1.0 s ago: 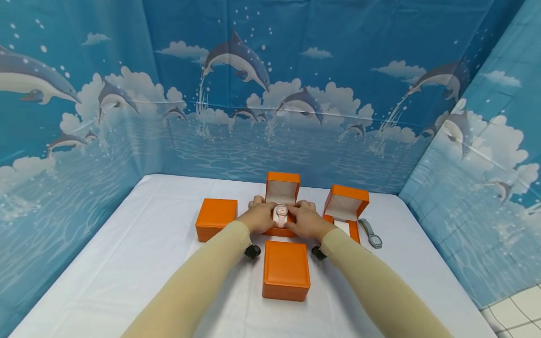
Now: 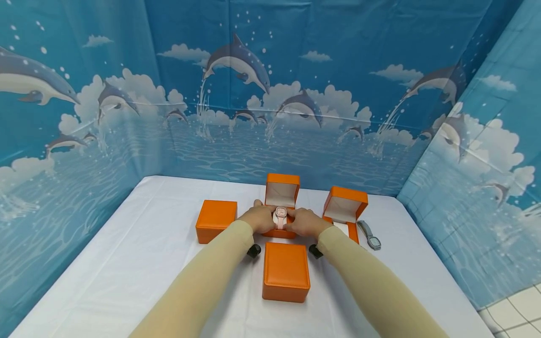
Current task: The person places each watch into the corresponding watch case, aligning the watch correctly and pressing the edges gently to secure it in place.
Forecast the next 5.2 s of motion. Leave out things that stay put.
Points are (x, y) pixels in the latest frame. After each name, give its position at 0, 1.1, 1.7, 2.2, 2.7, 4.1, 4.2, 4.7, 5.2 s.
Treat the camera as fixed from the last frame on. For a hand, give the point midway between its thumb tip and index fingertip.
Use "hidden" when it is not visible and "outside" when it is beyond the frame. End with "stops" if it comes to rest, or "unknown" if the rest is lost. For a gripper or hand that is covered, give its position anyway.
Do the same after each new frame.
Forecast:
left hand: (288, 217) (289, 217) (287, 216) (286, 215) (284, 213) (279, 175) (280, 176) (279, 178) (279, 181)
right hand: (292, 218) (291, 218) (291, 217) (291, 217) (293, 215) (304, 177) stops

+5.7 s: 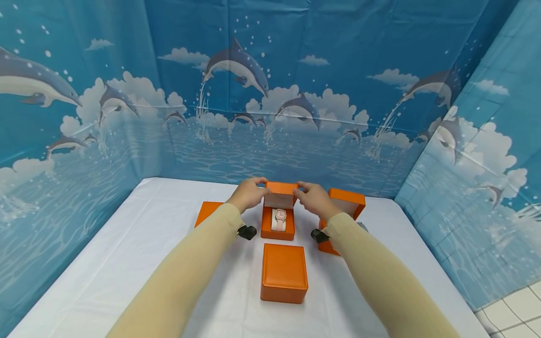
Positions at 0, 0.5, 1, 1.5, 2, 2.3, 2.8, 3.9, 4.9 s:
left hand: (278, 185) (278, 189) (279, 191) (280, 194) (279, 195) (279, 197) (279, 200) (278, 204) (276, 218)
right hand: (303, 186) (303, 189) (302, 194) (301, 196) (301, 198) (301, 200) (300, 202) (301, 207) (300, 222)

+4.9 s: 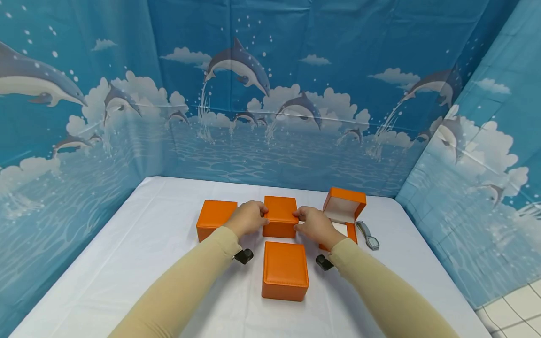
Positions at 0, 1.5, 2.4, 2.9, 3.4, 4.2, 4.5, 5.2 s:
gray digital watch: (369, 238) (369, 238) (369, 238) (369, 238) (381, 238) (386, 238) stops
left hand: (277, 217) (278, 218) (310, 206) (339, 218) (345, 227) (345, 236) stops
right hand: (301, 221) (300, 221) (347, 209) (380, 233) (381, 241) (379, 245) stops

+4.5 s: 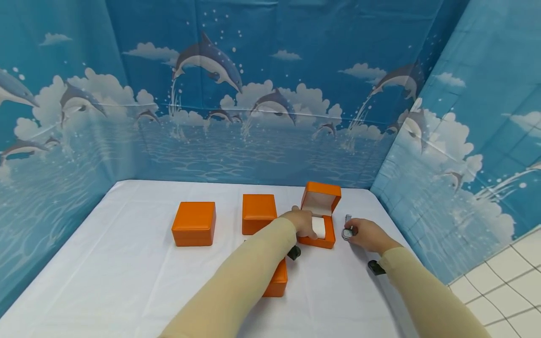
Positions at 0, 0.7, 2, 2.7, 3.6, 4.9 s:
gray digital watch: (347, 231) (345, 229) (345, 229) (345, 229) (353, 224) (321, 205)
white watch cushion: (318, 227) (318, 226) (319, 227) (320, 224) (316, 219) (287, 206)
left hand: (322, 229) (322, 227) (322, 229) (325, 224) (322, 216) (293, 205)
right hand: (355, 236) (353, 235) (354, 237) (353, 235) (360, 228) (332, 206)

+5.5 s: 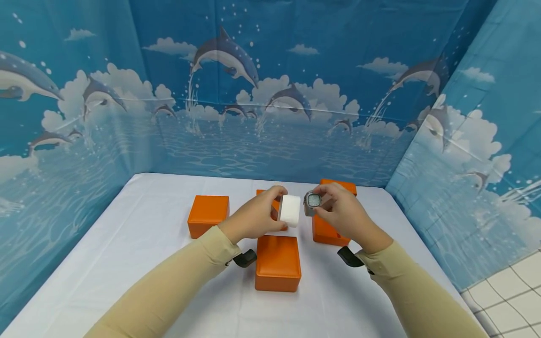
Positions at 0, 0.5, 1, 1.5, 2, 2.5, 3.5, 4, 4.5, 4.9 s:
gray digital watch: (313, 202) (302, 204) (295, 208) (291, 209) (289, 211) stops
white watch cushion: (290, 210) (287, 212) (282, 210) (280, 210) stops
left hand: (296, 209) (295, 211) (288, 209) stops
right hand: (322, 202) (310, 205) (303, 210) (300, 211) (299, 211) stops

